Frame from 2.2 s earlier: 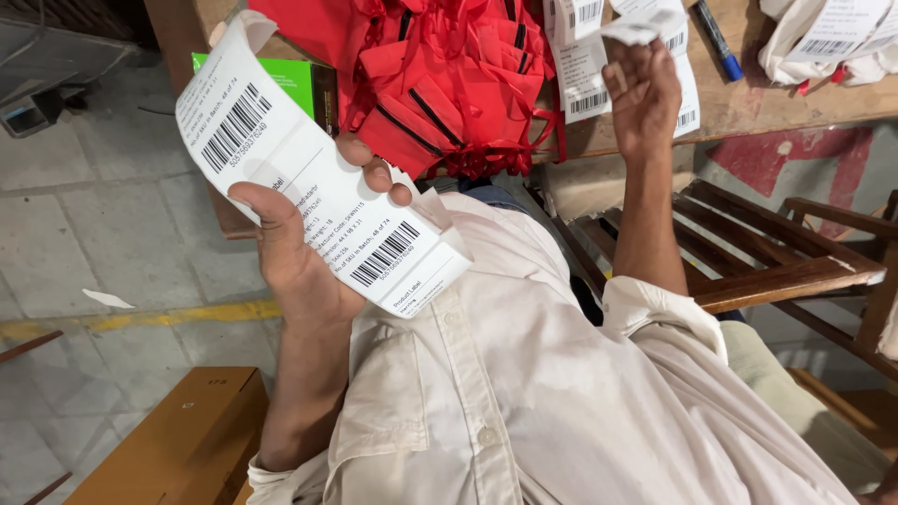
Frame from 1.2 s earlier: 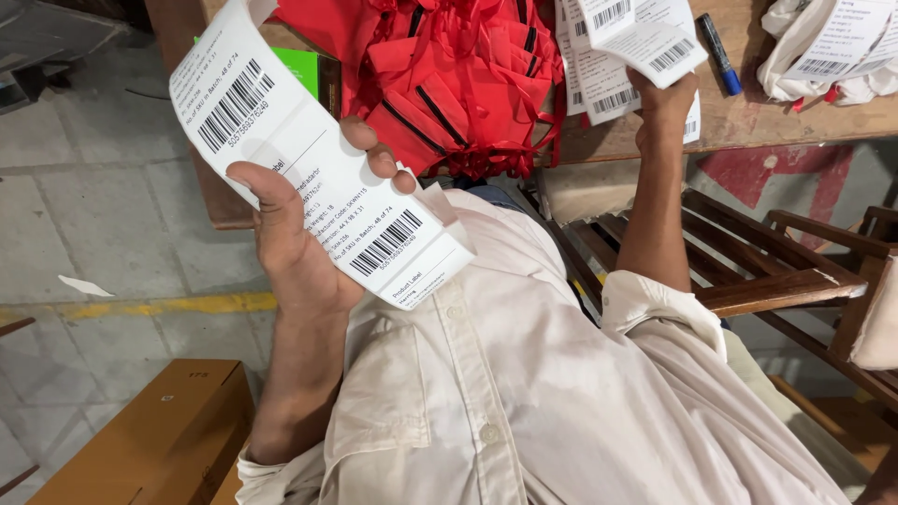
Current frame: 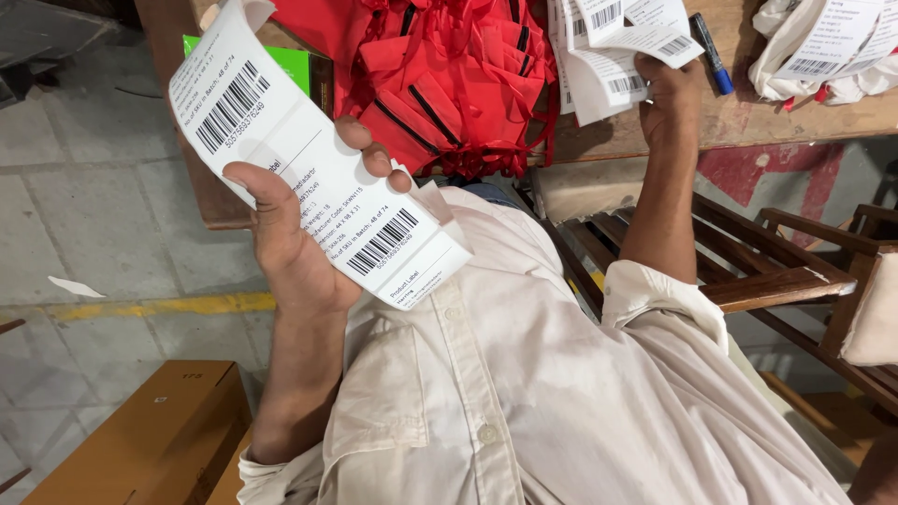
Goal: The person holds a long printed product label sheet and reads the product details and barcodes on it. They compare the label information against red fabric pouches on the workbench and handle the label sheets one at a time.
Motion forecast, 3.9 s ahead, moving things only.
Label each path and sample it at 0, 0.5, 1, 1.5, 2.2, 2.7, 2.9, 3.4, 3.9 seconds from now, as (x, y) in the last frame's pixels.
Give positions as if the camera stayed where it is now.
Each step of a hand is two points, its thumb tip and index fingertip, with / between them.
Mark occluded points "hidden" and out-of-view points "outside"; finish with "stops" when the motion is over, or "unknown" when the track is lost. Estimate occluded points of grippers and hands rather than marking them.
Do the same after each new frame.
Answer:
bunch of white barcode label sheets: (303, 168) (297, 171) (295, 170) (292, 178) (271, 185) (295, 169) (323, 157) (406, 171) (409, 135)
white barcode label strip: (652, 35) (649, 28) (648, 22) (626, 52) outside outside (617, 43) (378, 95) (387, 67)
left hand: (234, 175)/(314, 128) (228, 177)/(311, 130) (227, 178)/(311, 130) (223, 188)/(307, 138) (190, 204)/(272, 140) (221, 162)/(311, 112) (260, 123)/(356, 98) (338, 86)/(451, 69) (420, 110)/(459, 72)
right hand: (641, 56)/(651, 37) (653, 47)/(649, 42) (654, 46)/(653, 43) (649, 89)/(658, 75) (557, 29)/(565, 27) (657, 5)/outside outside (437, 263)/(405, 222) (430, 309)/(427, 260)

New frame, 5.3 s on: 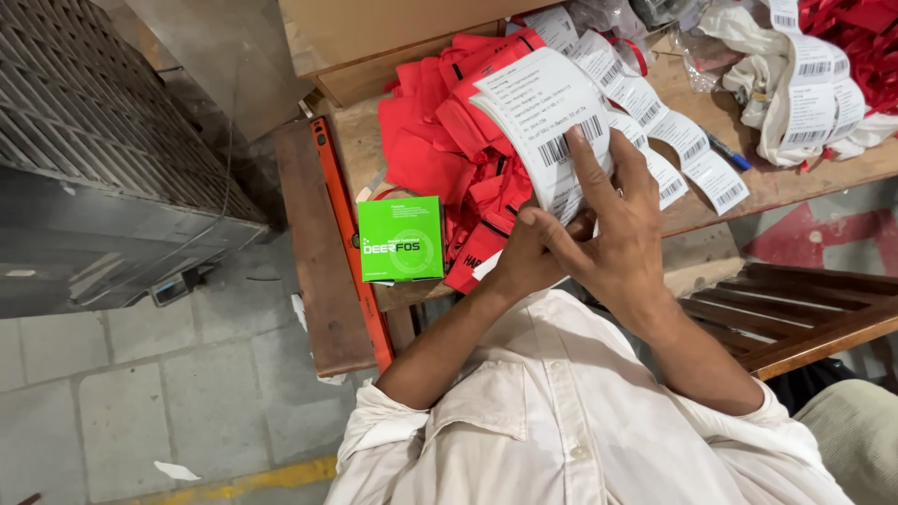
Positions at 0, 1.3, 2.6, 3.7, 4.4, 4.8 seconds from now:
bunch of white barcode label sheets: (550, 154) (538, 143) (556, 186) (559, 180) (539, 186) (527, 189)
white barcode label strip: (550, 119) (532, 123) hidden hidden hidden hidden
white barcode label strip: (648, 157) (648, 157) (664, 132) (649, 151) stops
left hand: (596, 235)/(597, 197) (578, 219)/(580, 183) (564, 203)/(574, 194) (581, 197)/(579, 196) (560, 207)/(563, 206) (550, 206)/(551, 205)
right hand: (527, 223)/(578, 137) (539, 220)/(577, 169) (661, 162)/(684, 142) (659, 144)/(664, 134) (690, 134)/(688, 120) (645, 198)/(662, 183)

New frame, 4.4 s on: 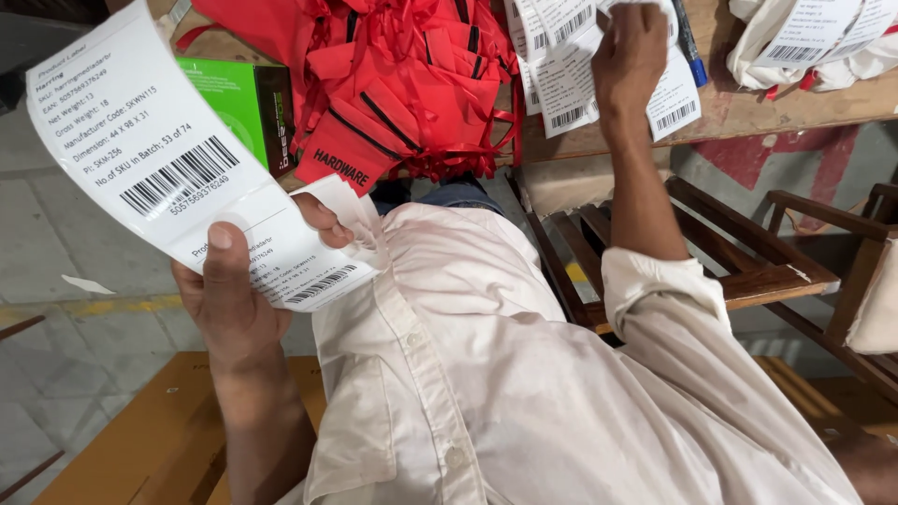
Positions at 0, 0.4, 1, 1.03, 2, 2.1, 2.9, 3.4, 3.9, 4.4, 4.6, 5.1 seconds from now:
bunch of white barcode label sheets: (194, 180) (165, 187) (161, 195) (158, 196) (194, 180) (191, 176) (196, 184) (210, 182) (221, 180) stops
white barcode label strip: hidden (519, 65) (519, 65) (519, 65) (521, 83) (524, 84) (527, 93) (537, 85) (529, 100) (541, 89) (539, 94) (536, 96)
white barcode label strip: (561, 42) (563, 46) (562, 32) (562, 32) (590, 80) stops
left hand: (220, 233)/(280, 204) (197, 232)/(257, 200) (192, 236)/(238, 204) (191, 237)/(236, 203) (214, 223)/(269, 196) (212, 223)/(271, 197) (223, 225)/(273, 193) (232, 221)/(275, 187) (243, 220)/(282, 188) stops
right hand: (618, 31)/(617, 8) (546, 118)/(569, 101) (588, 91)/(591, 78) (587, 92)/(589, 81) (484, 148)/(487, 138) (495, 152)/(500, 143) (553, 140)/(550, 136) (555, 139)/(550, 132) (546, 137)/(545, 132) (571, 118)/(561, 125) (579, 112)/(557, 115) (582, 109)/(561, 109)

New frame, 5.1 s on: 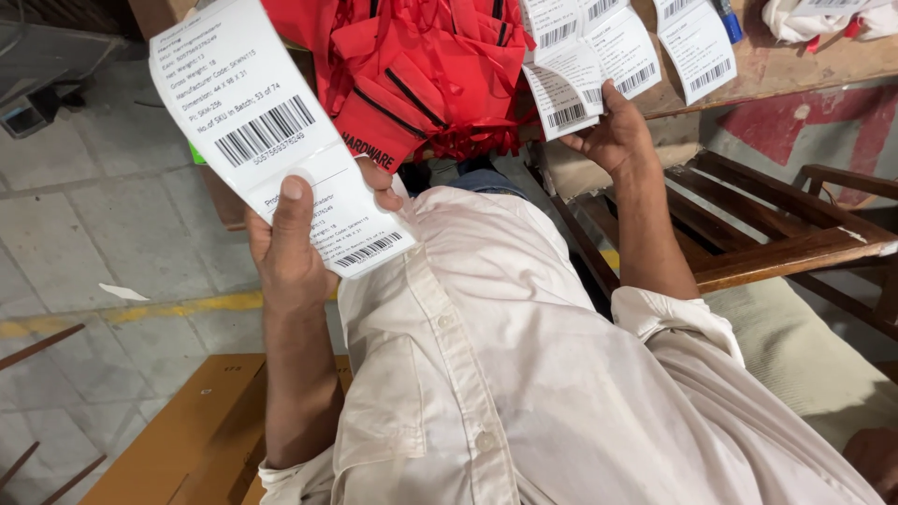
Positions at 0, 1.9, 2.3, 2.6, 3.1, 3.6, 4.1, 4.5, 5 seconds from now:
bunch of white barcode label sheets: (272, 143) (363, 122) (366, 151) (358, 132) (386, 126) (366, 136) (387, 140) (396, 127) (413, 127)
white barcode label strip: (561, 70) (490, 79) (450, 181) (451, 174) (401, 80) (420, 88) (433, 86) (438, 95) (443, 107)
left hand: (296, 180)/(329, 151) (278, 78)/(426, 78) (281, 93)/(380, 36) (376, 118)/(403, 64) (437, 181)/(450, 126) (439, 202)/(447, 134) (409, 180)/(445, 126) (428, 186)/(448, 124) (364, 164)/(445, 106)
right hand: (609, 81)/(587, 84) (649, 151)/(535, 71) (574, 290)/(562, 275) (573, 293)/(557, 269) (449, 114)/(471, 63) (434, 119)/(457, 58) (458, 124)/(472, 52) (473, 122)/(481, 36) (473, 130)/(483, 55)

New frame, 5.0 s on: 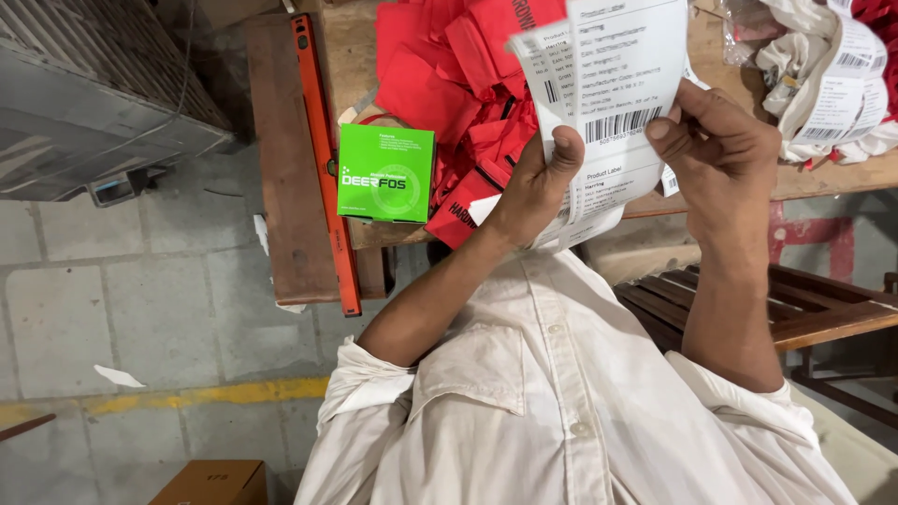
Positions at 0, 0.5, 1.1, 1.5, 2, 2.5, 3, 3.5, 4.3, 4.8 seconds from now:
bunch of white barcode label sheets: (596, 126) (601, 119) (587, 112) (546, 118) (536, 126) (538, 129) (537, 125) (531, 127) (527, 133) (537, 132)
white barcode label strip: (629, 156) (629, 156) (629, 156) (629, 156) (755, 98) (766, 87) (744, 96) (796, 52) (724, 101) (634, 76)
left hand: (570, 142)/(604, 123) (596, 153)/(613, 117) (611, 162)/(617, 131) (581, 153)/(573, 107) (562, 151)/(540, 113) (565, 149)/(538, 102) (567, 148)/(557, 115) (560, 151)/(559, 124) (555, 156)/(553, 131) (563, 157)/(561, 133)
right hand: (647, 126)/(665, 78) (658, 119)/(660, 106) (640, 116)/(651, 104) (650, 182)/(657, 178) (659, 184)/(702, 157) (674, 164)/(678, 162) (664, 168)/(666, 168) (718, 106)/(718, 84) (657, 163)/(660, 164) (635, 178)/(638, 164)

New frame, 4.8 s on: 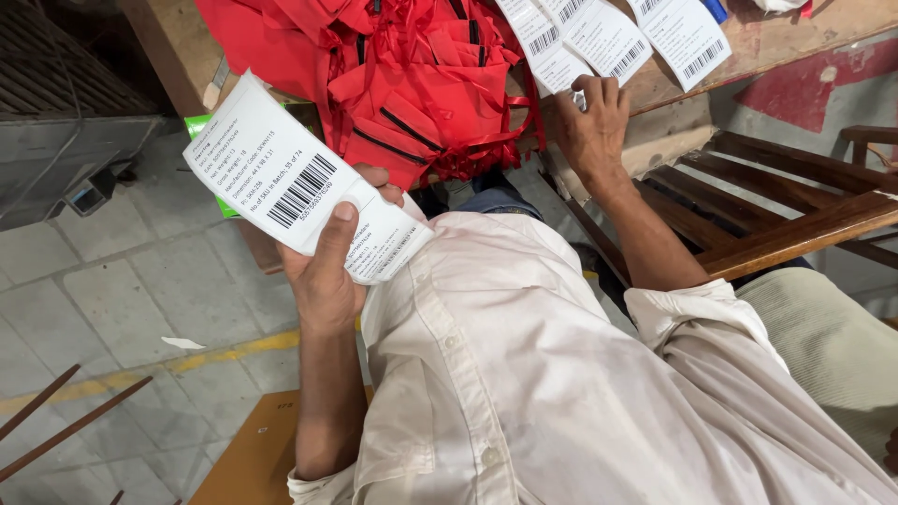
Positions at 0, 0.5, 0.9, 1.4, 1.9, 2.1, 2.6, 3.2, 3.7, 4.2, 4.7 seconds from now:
bunch of white barcode label sheets: (303, 188) (295, 191) (291, 202) (386, 137) (401, 132) (424, 181) (421, 204) (448, 155) (421, 109) (415, 73) (422, 73)
white barcode label strip: (547, 49) (540, 45) outside (512, 106) (357, 130) (363, 172) (376, 182) (406, 197) (472, 162) (508, 141) (478, 123)
left hand: (348, 206)/(346, 170) (345, 210)/(339, 171) (339, 221)/(340, 186) (382, 121)/(412, 94) (420, 123)/(464, 102) (363, 138)/(470, 127) (371, 137)/(465, 126) (469, 192)/(490, 156) (477, 185)/(499, 143) (464, 162)/(496, 119) (447, 167)/(498, 110)
right hand: (563, 112)/(561, 95) (545, 89)/(572, 46) (529, 7)/outside (527, 57)/(492, 12) (463, 260)/(447, 221) (469, 232)/(451, 180) (443, 264)/(444, 242) (454, 145)/(480, 111) (538, 101)/(547, 72) (600, 67)/(598, 56) (559, 83)/(570, 72)

